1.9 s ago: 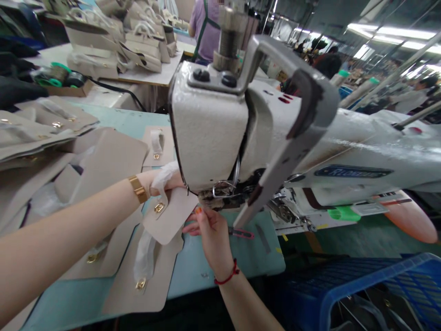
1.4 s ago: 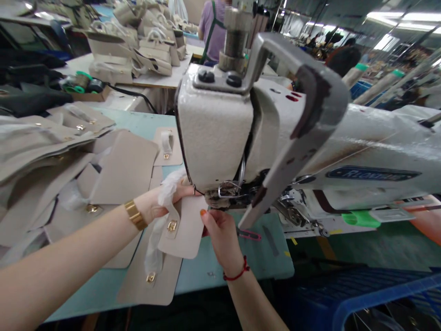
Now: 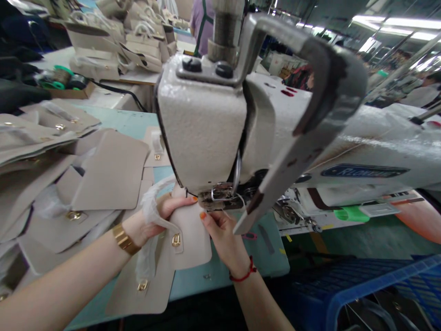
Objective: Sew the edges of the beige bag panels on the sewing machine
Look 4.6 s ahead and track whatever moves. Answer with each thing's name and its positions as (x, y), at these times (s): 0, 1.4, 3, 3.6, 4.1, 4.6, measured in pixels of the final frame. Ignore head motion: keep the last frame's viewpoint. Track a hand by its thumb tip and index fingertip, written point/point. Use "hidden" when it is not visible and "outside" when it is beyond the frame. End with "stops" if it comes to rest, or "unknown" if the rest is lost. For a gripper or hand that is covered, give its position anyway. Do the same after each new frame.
beige bag panel with wrapped handle: (186, 219) (186, 217) (193, 223) (190, 217) (187, 207) (178, 213)
left hand: (197, 200)/(201, 198) (193, 200)/(195, 193) (204, 206)/(194, 191) (203, 202)/(201, 182) unknown
right hand: (202, 213)/(207, 233) (202, 210)/(202, 226) (219, 210)/(214, 217) (212, 210)/(212, 227) (207, 209)/(207, 224) (206, 221)/(199, 242)

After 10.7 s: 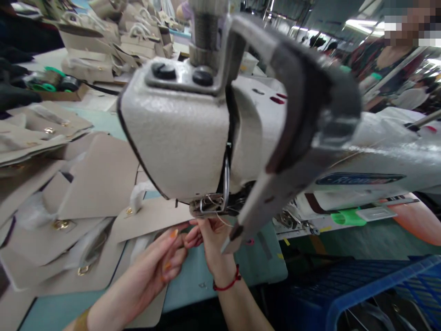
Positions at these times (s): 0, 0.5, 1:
beige bag panel with wrapped handle: (157, 213) (132, 214) (129, 215)
left hand: (179, 234)/(188, 231) (189, 215)/(193, 220) (189, 209)/(178, 227)
right hand: (199, 211)/(187, 225) (200, 211)/(188, 226) (198, 231)/(186, 244)

